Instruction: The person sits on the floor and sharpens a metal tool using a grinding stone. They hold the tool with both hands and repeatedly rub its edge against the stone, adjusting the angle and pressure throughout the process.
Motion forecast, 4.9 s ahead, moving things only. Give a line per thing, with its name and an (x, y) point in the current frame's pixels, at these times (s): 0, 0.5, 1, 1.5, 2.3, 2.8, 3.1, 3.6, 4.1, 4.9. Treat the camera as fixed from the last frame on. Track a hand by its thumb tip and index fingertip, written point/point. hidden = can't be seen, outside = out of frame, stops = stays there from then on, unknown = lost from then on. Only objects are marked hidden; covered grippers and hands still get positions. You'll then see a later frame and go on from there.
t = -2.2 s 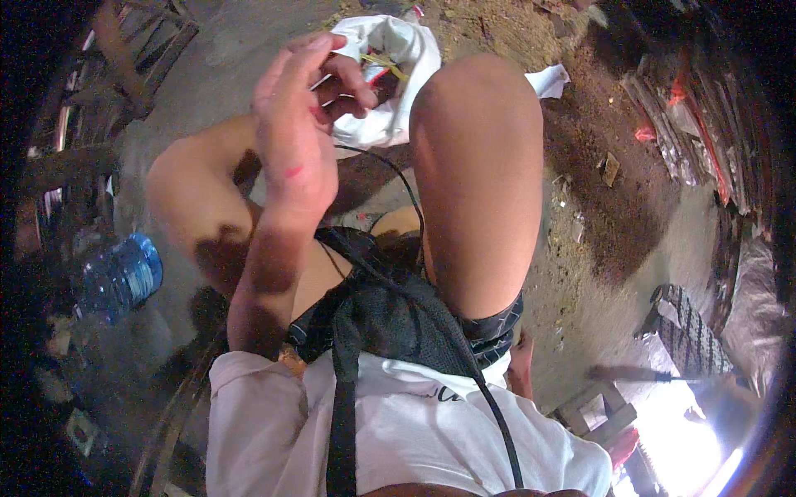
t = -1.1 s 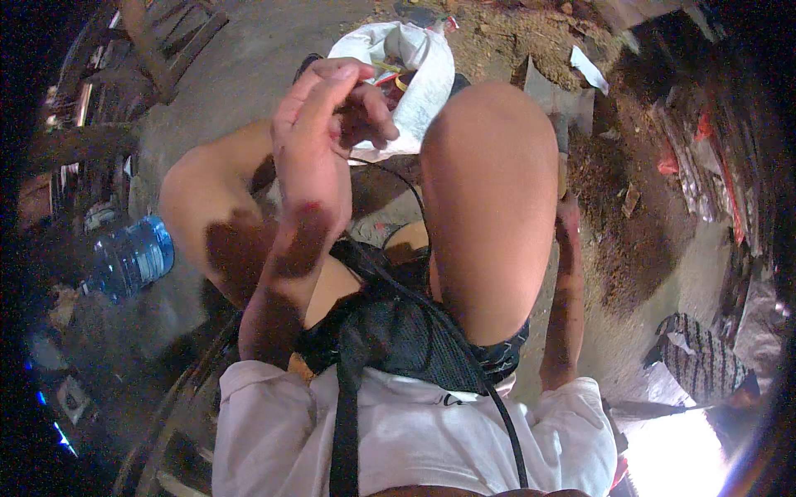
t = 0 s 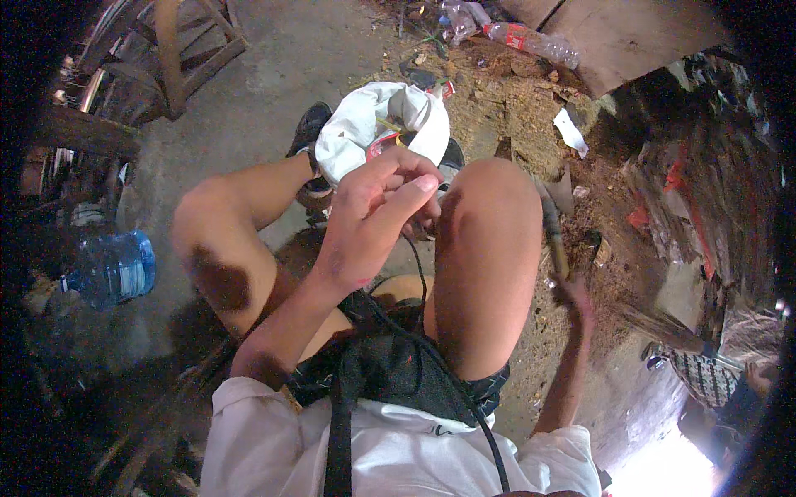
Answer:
short metal shovel with wooden handle: (551, 224) (578, 156) (574, 177) (592, 128) (578, 164) (577, 195) (578, 205) (573, 209) (544, 260) (528, 233)
left hand: (427, 183)/(435, 184) (432, 190)/(436, 191) (421, 197)/(424, 197) (429, 195)/(424, 186) (436, 209)/(430, 199) (440, 211)/(435, 204) (439, 217)/(436, 209) (426, 216)/(424, 208) (422, 212)/(420, 205) (423, 197)/(421, 191)
right hand: (552, 280)/(559, 279) (629, 134)/(642, 134) (621, 186)/(631, 180) (640, 71)/(652, 78) (636, 169)/(642, 167) (609, 231)/(619, 221) (602, 236)/(609, 221) (618, 234)/(617, 216) (539, 306)/(555, 289) (516, 278)/(510, 278)

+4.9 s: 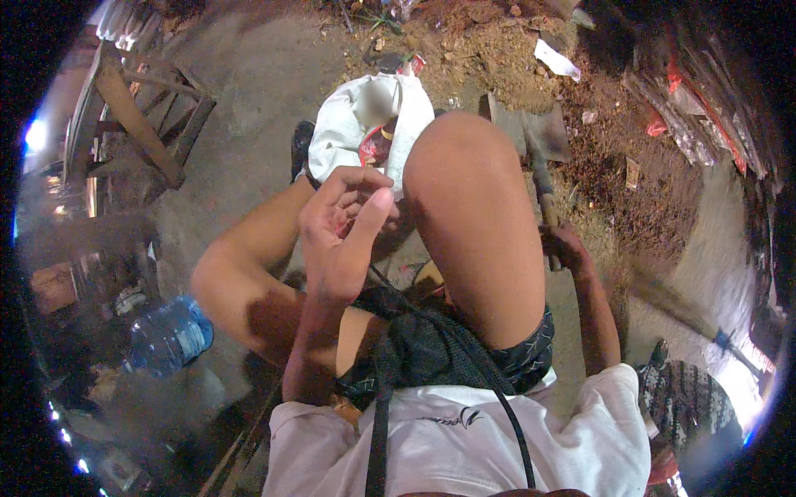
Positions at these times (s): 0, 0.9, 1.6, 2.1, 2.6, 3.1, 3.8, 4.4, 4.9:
short metal shovel with wooden handle: (541, 176) (570, 122) (542, 156) (569, 177) (564, 183) (560, 192) (563, 188) (594, 52) (437, 65)
left hand: (382, 193)/(383, 187) (388, 210)/(386, 199) (366, 198)/(369, 185) (330, 178)/(339, 166) (349, 170)/(357, 160) (348, 170)/(357, 159) (304, 180)/(317, 166) (134, 246)/(146, 231) (157, 224)/(171, 212)
right hand: (544, 226)/(539, 227) (573, 128)/(564, 110) (548, 154)/(532, 154) (553, 189)/(567, 198) (555, 199)/(569, 209) (546, 205)/(563, 208) (549, 208)/(563, 207) (596, 92)/(606, 72) (476, 71)/(463, 33)

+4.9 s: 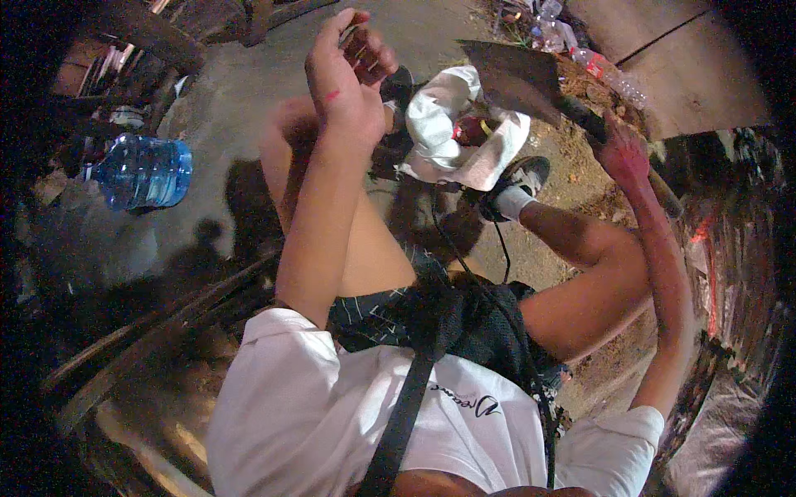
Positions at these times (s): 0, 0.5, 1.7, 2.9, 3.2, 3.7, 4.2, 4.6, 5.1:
short metal shovel with wooden handle: (580, 114) (609, 134) (631, 194) (603, 165) (606, 170) (580, 174) (574, 179) (595, 175) (607, 160)
left hand: (352, 13)/(369, 19) (441, 18)/(453, 29) (622, 255)/(617, 259) (624, 233)/(614, 235) (625, 256)/(617, 249) (608, 305)/(601, 279) (612, 298)/(604, 300) (610, 275)/(596, 276) (613, 225)/(605, 223)
right hand: (601, 139)/(612, 111) (654, 142)/(646, 135) (600, 175)/(592, 196) (582, 173)/(582, 190) (587, 183)/(591, 202) (577, 214)/(590, 216) (566, 210)/(583, 215) (582, 190)/(579, 207) (591, 165)/(586, 178)

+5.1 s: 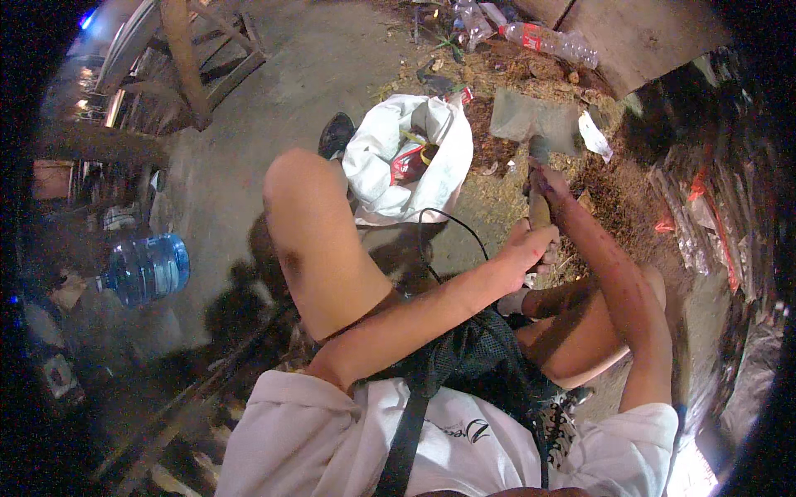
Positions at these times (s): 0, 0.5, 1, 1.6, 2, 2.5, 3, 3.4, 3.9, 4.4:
short metal shovel with wooden handle: (539, 152) (527, 138) (528, 126) (523, 114) (531, 119) (537, 146) (504, 195) (477, 194) (477, 196) (507, 183)
left hand: (554, 233)/(547, 231) (552, 204)/(547, 206) (554, 190)/(547, 192) (557, 170)/(551, 174) (571, 173)/(566, 179) (580, 222)/(576, 229) (564, 324)/(564, 329) (550, 289)/(553, 302) (544, 293)/(541, 306) (541, 297)/(538, 285)
right hand: (528, 159)/(528, 174) (519, 156)/(517, 165) (518, 148)/(511, 148) (515, 137)/(509, 132) (525, 141)/(518, 137) (535, 168)/(528, 157) (507, 211)/(525, 222) (482, 206)/(504, 214) (484, 201)/(494, 212) (505, 195)/(497, 195)

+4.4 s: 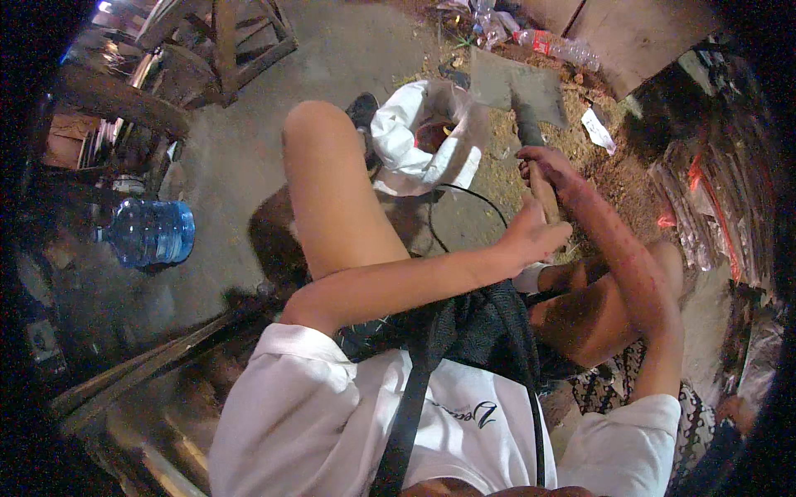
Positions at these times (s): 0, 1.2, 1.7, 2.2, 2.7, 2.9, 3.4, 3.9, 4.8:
short metal shovel with wooden handle: (529, 132) (529, 157) (524, 152) (544, 161) (554, 174) (539, 168) (511, 156) (512, 155) (525, 146)
left hand: (568, 227)/(563, 220) (536, 207)/(532, 210) (539, 190)/(533, 196) (548, 197)/(544, 201) (553, 221)/(548, 225) (554, 235)/(549, 235) (549, 262)/(558, 264) (555, 256)/(553, 258) (555, 193)/(544, 201)
right hand: (525, 151)/(518, 155) (515, 167)/(507, 169) (514, 169)/(509, 177) (524, 179)/(519, 188) (532, 193)/(526, 199) (529, 194)/(528, 202) (522, 205)/(537, 190) (517, 196)/(531, 193) (530, 171)/(519, 172)

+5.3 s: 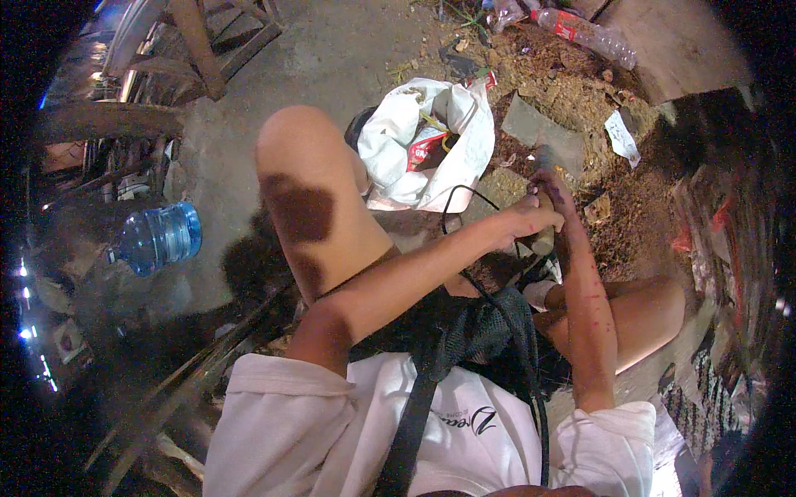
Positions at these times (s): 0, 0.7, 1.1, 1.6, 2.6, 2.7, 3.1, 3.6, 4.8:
short metal shovel with wooden handle: (544, 162) (546, 155) (530, 177) (520, 211) (495, 194) (496, 193) (508, 187) (546, 173) (548, 127)
left hand: (561, 231)/(553, 221) (570, 219)/(557, 213) (553, 254)/(548, 251) (536, 295)/(535, 285) (532, 309)/(530, 305) (532, 310)/(532, 304) (537, 310)/(539, 278) (556, 261)/(551, 250) (575, 182)/(564, 181)
right hand: (545, 180)/(536, 173) (545, 168)/(532, 167) (541, 187)/(527, 187) (531, 232)/(521, 221) (507, 232)/(522, 227) (509, 231)/(523, 227) (512, 219)/(519, 216) (550, 191)/(538, 188) (554, 146)/(539, 146)

